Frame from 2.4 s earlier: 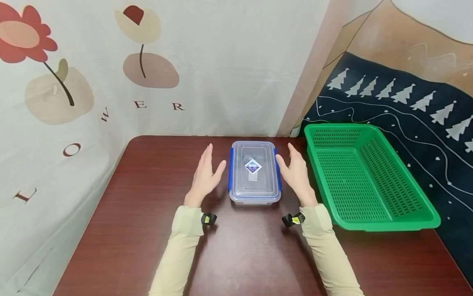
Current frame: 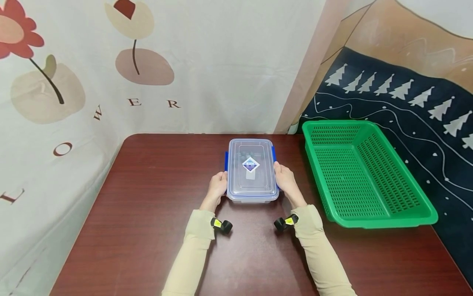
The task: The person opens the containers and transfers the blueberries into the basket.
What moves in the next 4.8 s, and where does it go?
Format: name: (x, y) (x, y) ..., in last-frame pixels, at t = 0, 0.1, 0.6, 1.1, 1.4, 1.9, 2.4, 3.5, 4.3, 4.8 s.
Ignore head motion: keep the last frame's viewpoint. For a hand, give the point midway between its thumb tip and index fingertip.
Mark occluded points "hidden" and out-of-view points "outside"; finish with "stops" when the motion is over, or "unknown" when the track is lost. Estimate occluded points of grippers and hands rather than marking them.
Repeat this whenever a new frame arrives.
clear plastic lid with diamond label: (251, 168) (251, 168) (251, 168) (251, 168) (252, 169) (252, 167) (243, 162) (189, 175) (175, 200) (177, 206)
left hand: (221, 177) (221, 177) (220, 177) (218, 172) (223, 171) (224, 171) (213, 165) (154, 180) (141, 206) (145, 212)
right hand: (269, 165) (269, 165) (269, 173) (271, 169) (269, 169) (269, 167) (261, 164) (208, 177) (191, 205) (192, 212)

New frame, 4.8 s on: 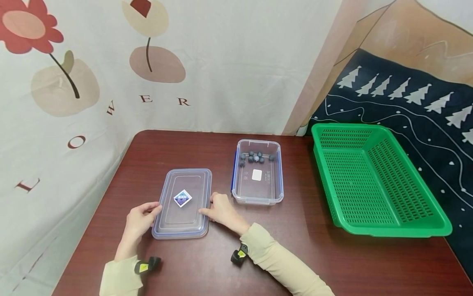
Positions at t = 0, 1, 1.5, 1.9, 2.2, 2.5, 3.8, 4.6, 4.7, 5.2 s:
blueberry: (242, 164) (242, 164) (242, 164) (242, 164) (242, 164) (242, 164) (242, 164) (242, 166) (242, 165) (245, 154)
left hand: (152, 206) (158, 189) (184, 173) (208, 168) (219, 169) (224, 170) (229, 173) stops
right hand: (198, 209) (203, 188) (229, 154) (234, 148) (235, 150) (235, 154) (235, 164) (235, 166) (235, 165) (239, 153)

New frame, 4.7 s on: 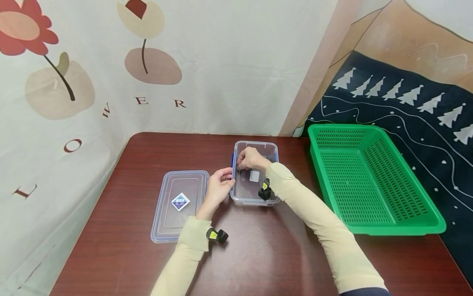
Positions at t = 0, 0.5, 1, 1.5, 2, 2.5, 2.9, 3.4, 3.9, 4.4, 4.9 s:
blueberry: (239, 167) (242, 155) (253, 142) (273, 131) (305, 127) (333, 130) (340, 137) (342, 142) hidden hidden hidden
right hand: (232, 167) (236, 154) (246, 141) (268, 129) (299, 124) (329, 128) (336, 135) (337, 140) (336, 134) (320, 122) (296, 119)

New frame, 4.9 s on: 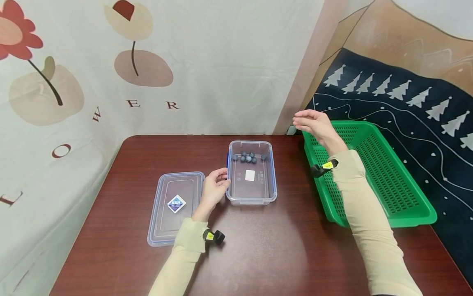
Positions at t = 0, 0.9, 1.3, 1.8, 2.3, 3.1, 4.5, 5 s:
right hand: (289, 117) (244, 133) (234, 140) (230, 147) (228, 151) (230, 153) stops

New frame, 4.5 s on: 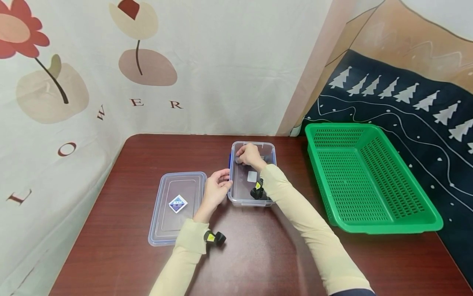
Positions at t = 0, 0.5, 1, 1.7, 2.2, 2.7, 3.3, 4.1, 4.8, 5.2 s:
blueberry: (238, 160) (239, 158) (244, 149) (262, 135) (285, 128) (313, 127) (341, 134) (349, 146) hidden hidden
right hand: (230, 160) (231, 157) (236, 148) (255, 134) (279, 127) (307, 127) (335, 133) (343, 145) (341, 141) (328, 132)

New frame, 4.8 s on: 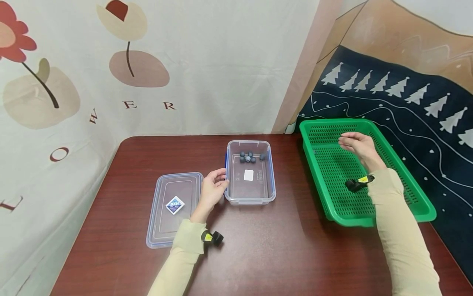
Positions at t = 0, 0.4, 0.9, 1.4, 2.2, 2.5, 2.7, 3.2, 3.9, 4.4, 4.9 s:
blueberry: (248, 158) (248, 158) (248, 158) (248, 158) (248, 158) (248, 158) (247, 159) (246, 160) (245, 162) (245, 167) (245, 162)
right hand: (335, 137) (322, 128) (297, 124) (269, 132) (243, 149) (238, 153) (237, 154) (238, 156) (238, 161) (238, 168) (238, 162)

